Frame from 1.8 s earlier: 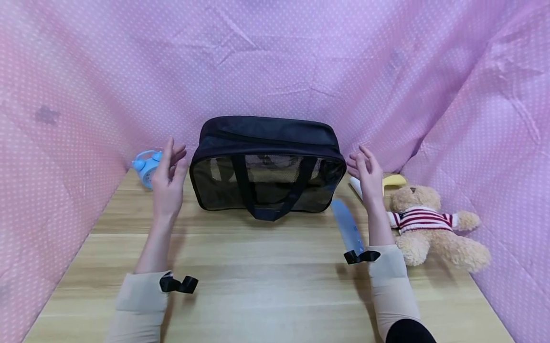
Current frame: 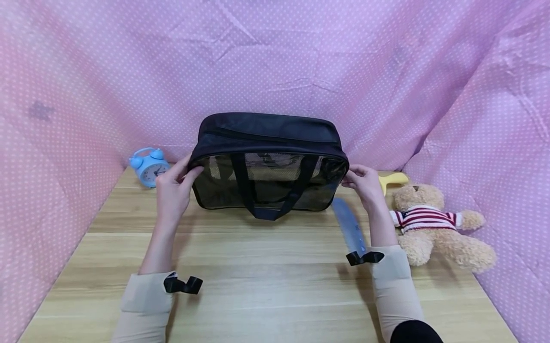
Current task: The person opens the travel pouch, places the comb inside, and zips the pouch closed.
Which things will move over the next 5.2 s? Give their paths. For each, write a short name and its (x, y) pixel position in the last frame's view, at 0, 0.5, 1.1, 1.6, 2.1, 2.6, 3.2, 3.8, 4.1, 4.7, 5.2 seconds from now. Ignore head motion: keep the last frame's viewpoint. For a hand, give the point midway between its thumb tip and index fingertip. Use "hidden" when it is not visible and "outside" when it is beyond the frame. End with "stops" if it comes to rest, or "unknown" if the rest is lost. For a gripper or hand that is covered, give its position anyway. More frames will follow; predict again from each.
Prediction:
right hand: (343, 169) (344, 164) (347, 157) (350, 148) (349, 137) (342, 126) (332, 121) (318, 116) (308, 112) (284, 106) (267, 103)

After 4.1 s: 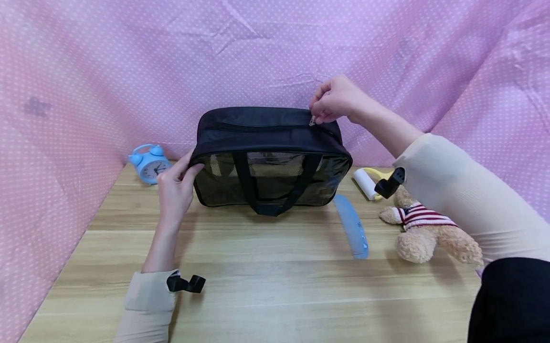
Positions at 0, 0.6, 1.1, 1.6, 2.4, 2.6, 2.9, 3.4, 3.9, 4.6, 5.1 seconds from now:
right hand: (311, 109) (286, 103) (269, 100) (253, 99) (233, 99) (227, 100) (219, 101) (207, 102) (202, 104) (228, 88) (287, 86)

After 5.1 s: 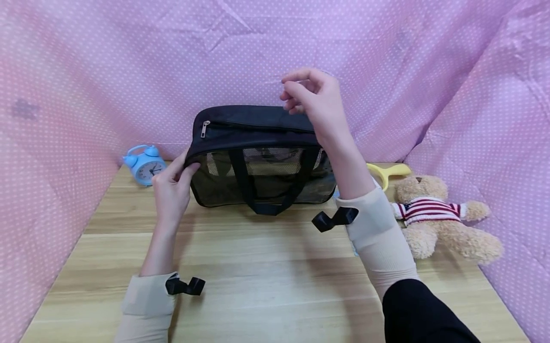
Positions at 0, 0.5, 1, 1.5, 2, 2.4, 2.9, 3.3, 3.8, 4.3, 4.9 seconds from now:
light blue comb: (353, 226) (353, 226) (353, 226) (353, 226) (353, 226) (353, 226) (351, 222) (350, 222) (356, 221) (362, 218) (367, 205)
left hand: (192, 154) (191, 154) (191, 154) (191, 154) (191, 154) (191, 154) (191, 154) (191, 154) (190, 155) (189, 156) (182, 131)
right hand: (281, 82) (339, 114) (364, 145) (356, 167) (347, 190) (347, 206) (347, 215) (350, 219) (353, 220) (359, 216) (364, 201)

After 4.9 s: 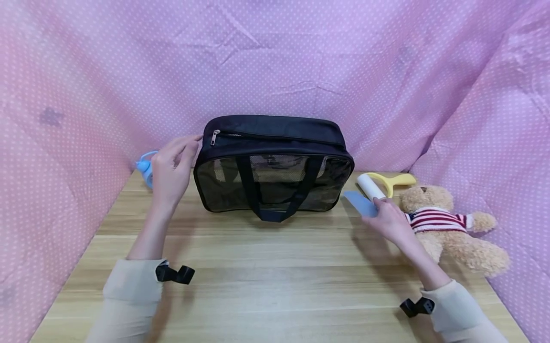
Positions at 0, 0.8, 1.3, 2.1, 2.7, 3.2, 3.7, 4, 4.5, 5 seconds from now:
light blue comb: (366, 209) (376, 190) (385, 174) (390, 146) (382, 125) (374, 115) (356, 105) (339, 101) (310, 106) (293, 111)
left hand: (194, 138) (227, 123) (234, 130) (236, 138) stops
right hand: (368, 208) (382, 192) (394, 177) (401, 148) (393, 128) (385, 118) (369, 106) (351, 100) (319, 100) (301, 103)

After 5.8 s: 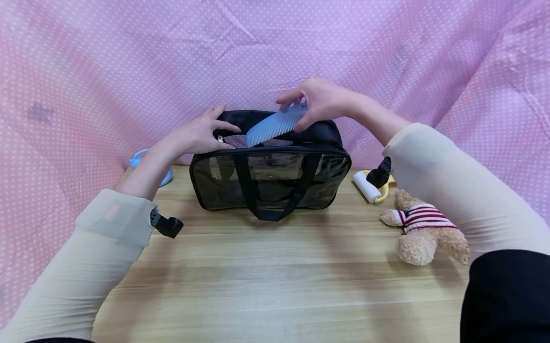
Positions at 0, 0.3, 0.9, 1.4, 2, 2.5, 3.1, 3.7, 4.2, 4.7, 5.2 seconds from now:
light blue comb: (278, 124) (274, 128) (270, 132) (273, 193) stops
right hand: (284, 114) (279, 119) (275, 122) (274, 118) (272, 115) (262, 111) (247, 108) (222, 112) (211, 127) stops

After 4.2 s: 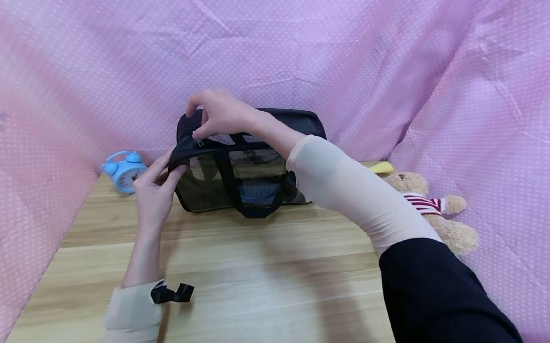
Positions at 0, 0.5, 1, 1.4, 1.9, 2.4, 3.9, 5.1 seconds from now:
right hand: (186, 125) (186, 129) (189, 127) (189, 124) (190, 118) (199, 121) (236, 122) (261, 111)

